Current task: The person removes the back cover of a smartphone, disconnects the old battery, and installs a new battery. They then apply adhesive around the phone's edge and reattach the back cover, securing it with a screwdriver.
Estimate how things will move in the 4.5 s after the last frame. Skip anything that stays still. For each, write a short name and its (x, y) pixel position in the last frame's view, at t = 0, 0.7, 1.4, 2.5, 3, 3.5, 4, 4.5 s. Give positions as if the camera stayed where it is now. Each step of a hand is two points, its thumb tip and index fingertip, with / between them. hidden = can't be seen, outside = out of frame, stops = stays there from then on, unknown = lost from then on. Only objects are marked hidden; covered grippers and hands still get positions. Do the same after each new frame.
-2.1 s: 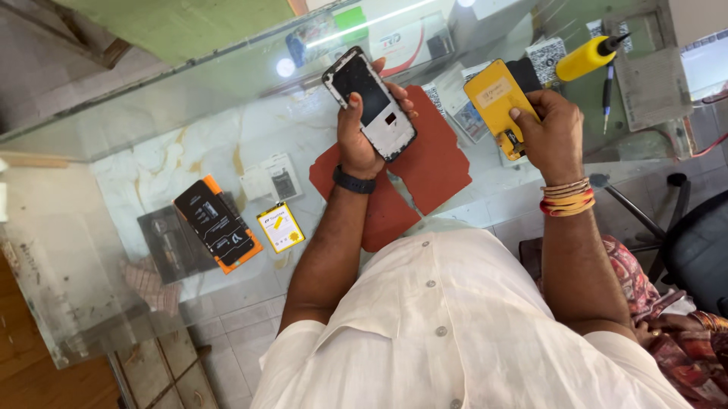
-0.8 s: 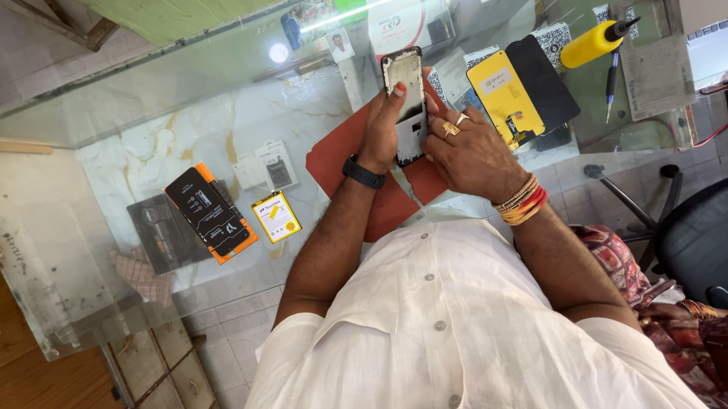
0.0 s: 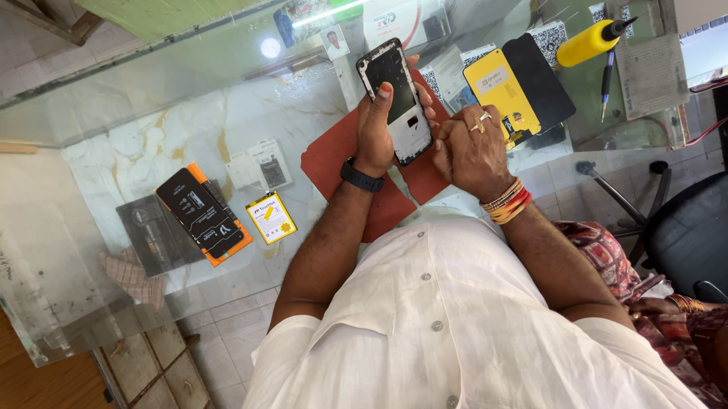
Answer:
smartphone body with exposed frame: (397, 102) (397, 103) (375, 100) (386, 93) (381, 88) (374, 91) (379, 92) (388, 96)
left hand: (381, 83)/(412, 58) (382, 87)/(414, 59) (333, 98)/(391, 49) (412, 93)/(376, 60) (402, 88)/(375, 53) (368, 90)/(381, 45) (378, 94)/(386, 68) (390, 102)/(395, 54)
right hand: (437, 139)/(444, 135) (470, 121)/(477, 117) (463, 123)/(474, 118) (432, 144)/(430, 137) (456, 116)/(459, 117) (431, 146)/(431, 144) (394, 163)/(402, 156) (397, 167)/(404, 161)

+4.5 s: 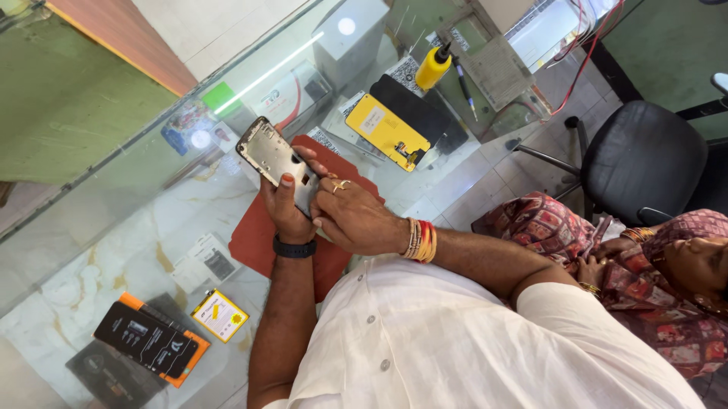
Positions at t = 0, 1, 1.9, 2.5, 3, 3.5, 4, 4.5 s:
smartphone body with exposed frame: (284, 168) (220, 170) (235, 261) (278, 231) (313, 199) (314, 184) (308, 197) (312, 199)
red work mat: (307, 222) (307, 222) (305, 205) (311, 212) stops
left hand: (285, 174)/(278, 131) (211, 171)/(202, 128) (238, 255)/(230, 231) (272, 238)/(282, 189) (277, 189)/(273, 161) (279, 157)/(285, 126) (263, 178)/(281, 135) (294, 188)/(289, 134)
right hand: (318, 224)/(321, 216) (357, 179)/(360, 171) (359, 199)/(364, 161) (357, 226)/(355, 219) (343, 222)/(345, 217) (331, 209)/(332, 203) (326, 221)/(329, 215) (328, 227)/(333, 222)

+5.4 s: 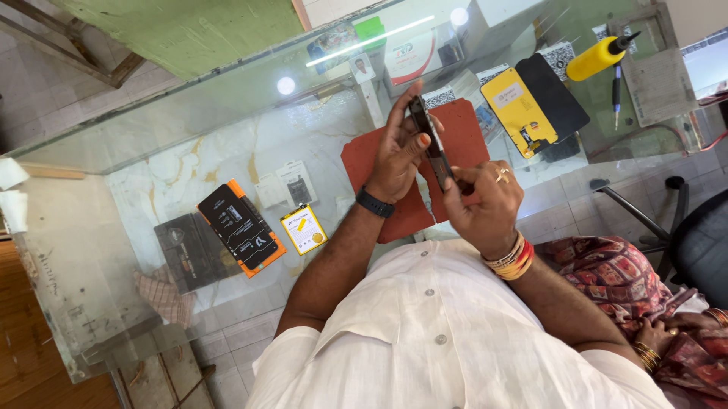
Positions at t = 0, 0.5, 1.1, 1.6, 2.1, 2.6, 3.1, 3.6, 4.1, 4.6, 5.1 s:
smartphone body with exposed frame: (432, 143) (434, 149) (424, 148) (408, 147) (421, 152) (429, 155) (435, 159) (449, 172) (446, 176) stops
black and blue screwdriver: (617, 94) (617, 94) (617, 94) (617, 94) (614, 91) (663, 101) (681, 147) (497, 164) (461, 160) stops
left hand: (428, 138)/(416, 83) (392, 137)/(427, 94) (389, 140)/(432, 108) (381, 122)/(422, 106) (416, 134)/(413, 109) (410, 134)/(410, 102) (390, 120)/(422, 111) (435, 157)/(438, 130) (435, 157)/(440, 143) stops
right hand: (451, 179)/(458, 177) (475, 163)/(464, 162) (473, 170)/(456, 161) (591, 128)/(581, 123) (603, 108)/(624, 103) (664, 102)/(665, 112) (680, 151)/(675, 143) (472, 158)/(481, 150) (439, 155)/(447, 147) (437, 160)/(442, 152) (436, 160)/(442, 154)

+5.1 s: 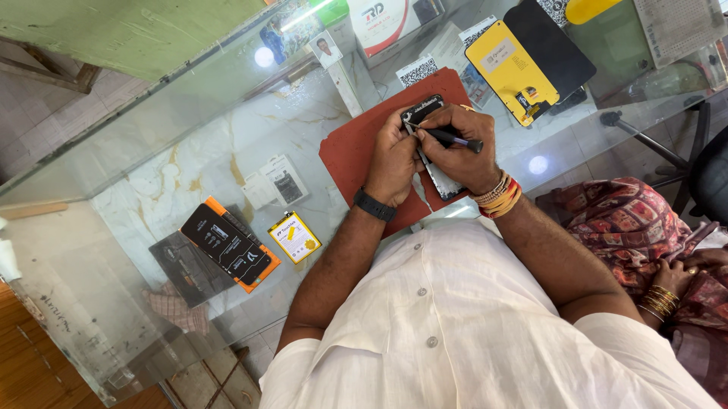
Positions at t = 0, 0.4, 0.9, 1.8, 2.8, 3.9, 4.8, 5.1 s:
smartphone body with exposed frame: (433, 149) (435, 147) (433, 147) (432, 147) (432, 145) (436, 142) (410, 144) (414, 159)
black and blue screwdriver: (447, 136) (444, 137) (440, 143) (439, 142) (441, 138) (478, 99) (500, 107) (498, 124)
left hand: (421, 130)/(424, 110) (420, 132)/(426, 112) (418, 130)/(425, 112) (418, 129)/(425, 111) (418, 126)/(423, 111) (418, 122)/(425, 102) (405, 115)/(398, 97) (409, 126)/(408, 115)
right hand: (422, 133)/(428, 125) (420, 133)/(423, 123) (418, 133)/(423, 125) (418, 130)/(424, 124) (419, 125)/(428, 120) (458, 87)/(456, 92) (488, 92)/(499, 106) (480, 102)/(462, 110)

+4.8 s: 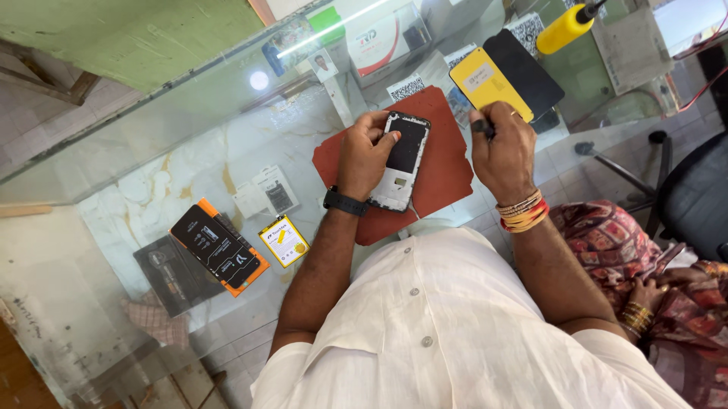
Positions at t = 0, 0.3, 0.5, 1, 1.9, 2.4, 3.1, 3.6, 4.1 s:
smartphone body with exposed frame: (399, 161) (403, 175) (408, 182) stops
black and blue screwdriver: (482, 127) (481, 143) (454, 152) (444, 163) (441, 158) stops
left hand: (395, 133)/(389, 117) (399, 144)/(398, 134) (407, 153)/(404, 143) stops
right hand: (471, 113)/(481, 127) (464, 122)/(448, 130) (435, 143)/(437, 136) (429, 156)/(434, 151) (424, 152)/(427, 146) stops

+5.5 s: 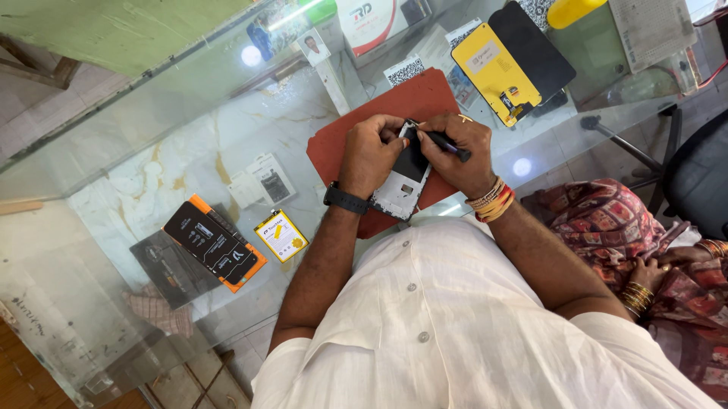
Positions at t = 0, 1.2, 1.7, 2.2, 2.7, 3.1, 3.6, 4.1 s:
black and blue screwdriver: (440, 140) (442, 110) (445, 87) (444, 88) (444, 90) (454, 89) (430, 107) (439, 136)
right hand: (423, 136)/(424, 127) (417, 107)/(426, 113) (420, 88)/(430, 99) (418, 87)/(429, 99) (420, 86)/(431, 97) (430, 85)/(437, 101) (418, 114)/(421, 99) (432, 115)/(432, 109)

